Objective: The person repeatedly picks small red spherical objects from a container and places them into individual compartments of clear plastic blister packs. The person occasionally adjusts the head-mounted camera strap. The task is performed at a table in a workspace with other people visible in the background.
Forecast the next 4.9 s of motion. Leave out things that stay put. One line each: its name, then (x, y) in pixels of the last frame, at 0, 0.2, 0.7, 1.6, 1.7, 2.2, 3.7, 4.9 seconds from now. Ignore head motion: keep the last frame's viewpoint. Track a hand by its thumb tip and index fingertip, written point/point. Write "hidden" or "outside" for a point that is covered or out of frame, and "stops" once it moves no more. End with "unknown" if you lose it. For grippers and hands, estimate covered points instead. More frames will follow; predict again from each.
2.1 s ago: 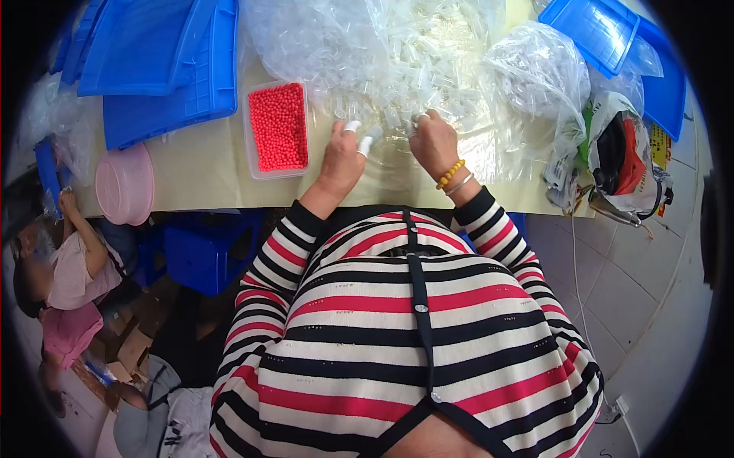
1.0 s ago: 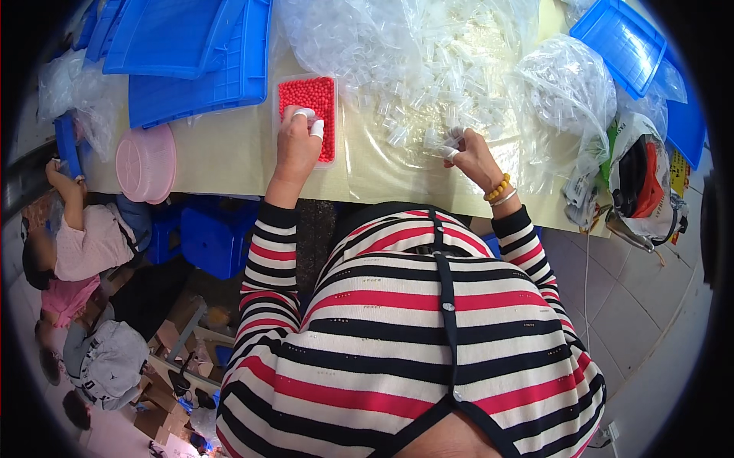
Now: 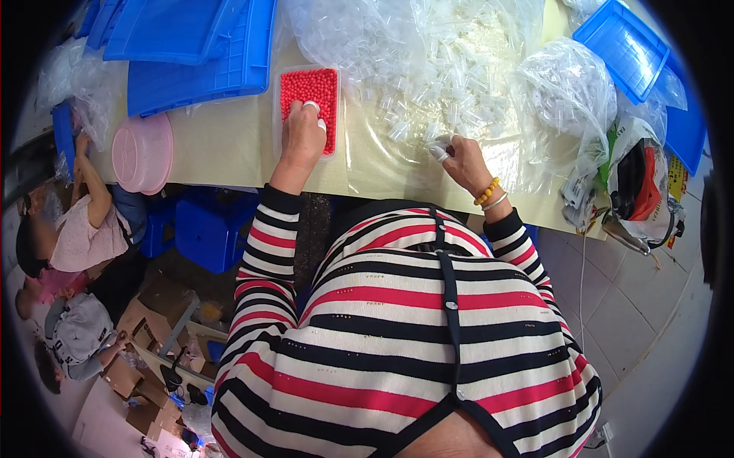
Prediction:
small clear plastic tube: (318, 112) (317, 111) (313, 113) (430, 144) (428, 145) (420, 154) hidden hidden
small clear plastic cap: (436, 145) (436, 144) (420, 149) (436, 151) (432, 151) (423, 157) hidden hidden
small clear plastic tube: hidden hidden hidden hidden hidden hidden (394, 112) (319, 110)
small clear plastic cap: hidden hidden hidden hidden hidden hidden (463, 121) (427, 137)
left hand: (317, 121)/(313, 112) (319, 115)/(314, 106) (316, 117)/(313, 106) (419, 157)/(428, 139) (416, 157)/(429, 138) (408, 158)/(419, 150) (385, 119)/(389, 115) (323, 112)/(316, 107)
right hand: (436, 152)/(444, 153) (437, 147)/(443, 142) (424, 156)/(423, 147) (437, 161)/(443, 158) (434, 164)/(436, 163) (428, 170)/(427, 166) (483, 115)/(486, 118) (425, 140)/(435, 137)

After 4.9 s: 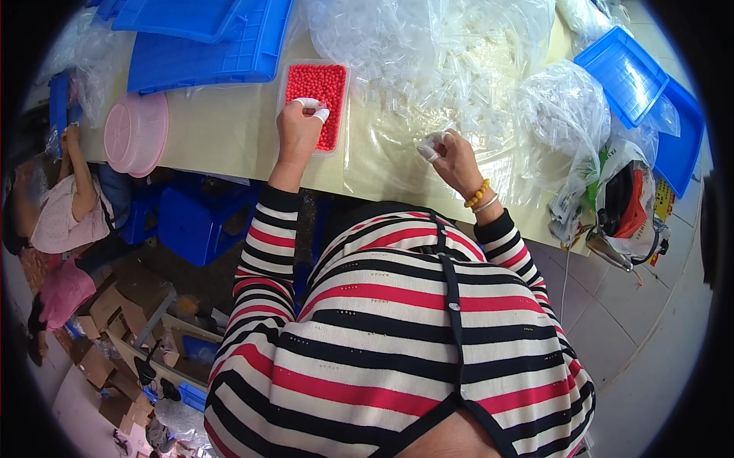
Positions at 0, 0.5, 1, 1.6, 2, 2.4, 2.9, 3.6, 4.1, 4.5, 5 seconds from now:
small clear plastic tube: (320, 106) (325, 99) (410, 134) (409, 138) (528, 131) hidden hidden hidden hidden hidden hidden
small clear plastic cap: hidden hidden hidden hidden hidden hidden (443, 132) (438, 134) (445, 133) (475, 148) (460, 156)
left hand: (324, 109)/(317, 103) (326, 105)/(320, 98) (401, 139)/(407, 131) (397, 147)/(408, 141) (388, 111)/(383, 106) (388, 119)/(385, 110) (319, 109)/(318, 103) (351, 110)/(348, 106) (396, 150)/(398, 139) (389, 145)/(395, 132) (378, 142)/(376, 128)
right hand: (423, 145)/(432, 144) (434, 146)/(438, 139) (425, 144)/(426, 137) (419, 157)/(418, 154) (512, 128)/(516, 134) (439, 130)/(453, 143) (441, 140)/(446, 134) (438, 141)/(442, 133) (443, 141)/(445, 135) (472, 155)/(473, 154) (458, 159)/(461, 159)

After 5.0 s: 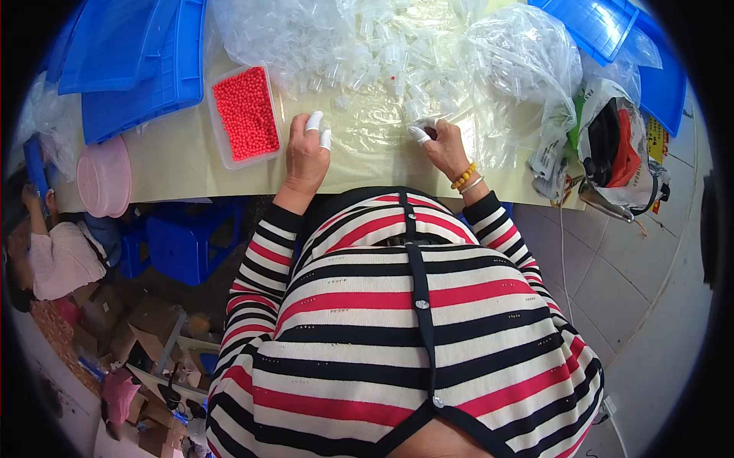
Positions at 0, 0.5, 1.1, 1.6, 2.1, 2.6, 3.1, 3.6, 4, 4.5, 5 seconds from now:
small clear plastic tube: hidden hidden hidden hidden (256, 111) (259, 107) (265, 98) (359, 127) (365, 125) (370, 127) (388, 122)
small clear plastic cap: (414, 127) (409, 129) (399, 128) (396, 129) (392, 128) (387, 129) (386, 128) (385, 122) (371, 127) (375, 128) hidden
left hand: (322, 133)/(317, 118) (283, 117)/(288, 100) (248, 122)/(255, 107) (251, 117)/(251, 113) (259, 113)/(254, 107) (261, 110)/(255, 106) (267, 103)/(258, 96) (356, 127)/(353, 120) (356, 134)/(359, 128) (358, 138)/(359, 133) (344, 147)/(350, 138)
right hand: (412, 131)/(417, 130) (405, 130)/(409, 126) (398, 134)/(403, 132) (392, 134)/(401, 134) (393, 133)/(397, 129) (388, 135)/(396, 131) (385, 134)/(394, 131) (389, 129)/(389, 119) (375, 135)/(375, 125) (377, 139)/(380, 135) (386, 141)/(386, 138)

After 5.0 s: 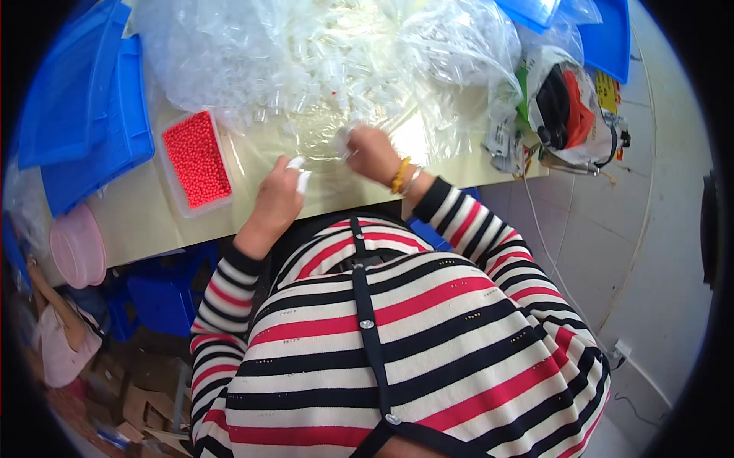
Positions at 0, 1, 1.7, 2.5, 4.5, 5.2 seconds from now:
left hand: (303, 171)/(307, 160) (212, 310)/(215, 304) (242, 334)/(242, 329) (276, 231)/(269, 244) (321, 266)/(337, 231) (318, 274)/(330, 238)
right hand: (343, 157)/(343, 153) (449, 309)/(447, 311) (426, 226)/(420, 232) (387, 210)/(389, 223) (400, 193)/(383, 209) (386, 197)/(379, 216)

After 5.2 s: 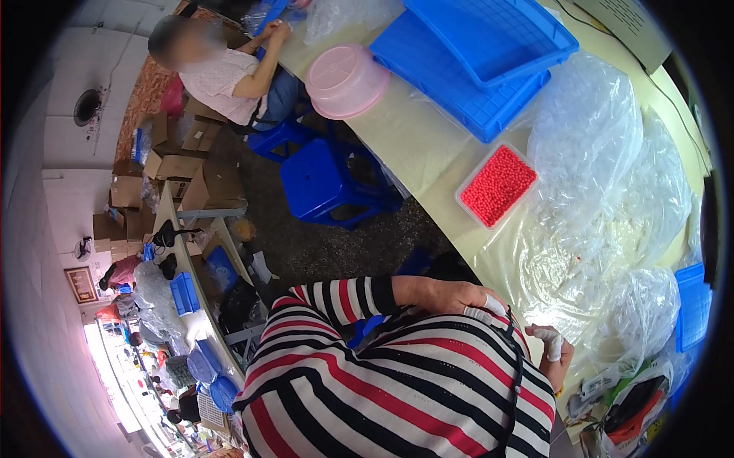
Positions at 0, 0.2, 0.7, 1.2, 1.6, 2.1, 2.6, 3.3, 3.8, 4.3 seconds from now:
left hand: (489, 323)/(506, 316) (479, 302)/(497, 293) (457, 298)/(471, 290) (463, 315)/(484, 305) (474, 325)/(492, 320) (471, 331)/(483, 324) (472, 336)/(492, 321) (469, 327)/(489, 319) (473, 320)/(486, 317) (470, 311)/(480, 309)
right hand: (551, 334)/(530, 338) (548, 332)/(534, 330) (548, 328)/(524, 336) (543, 327)/(526, 332) (540, 330)/(523, 336) (527, 358)/(524, 348) (524, 362)/(520, 346) (520, 356)/(513, 335) (520, 349)/(516, 331) (517, 342)/(513, 333)

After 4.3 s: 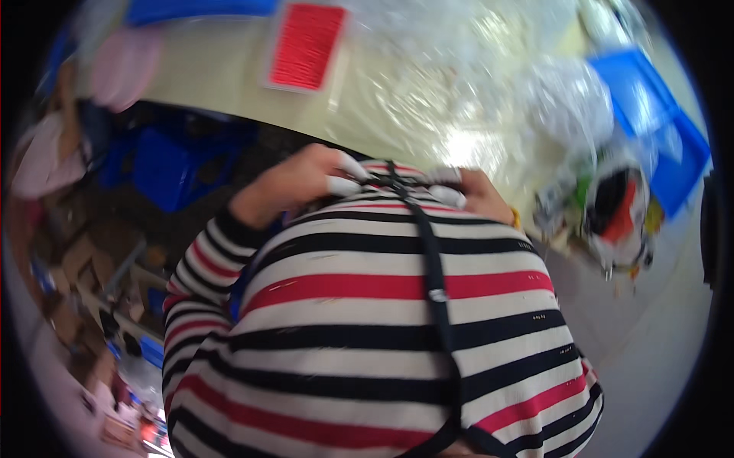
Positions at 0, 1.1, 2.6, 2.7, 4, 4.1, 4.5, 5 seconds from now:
left hand: (373, 199)/(385, 192) (393, 211)/(409, 219) (415, 218)/(433, 205) (415, 215)/(431, 201) (412, 193)/(426, 175) (405, 187)/(417, 169) (398, 185)/(413, 180) (413, 174)/(412, 171)
right hand: (446, 211)/(437, 202) (487, 244)/(463, 235) (462, 222)/(453, 205) (464, 220)/(455, 205) (473, 204)/(459, 196) (478, 210)/(460, 201) (486, 216)/(461, 215) (472, 168)/(462, 161)

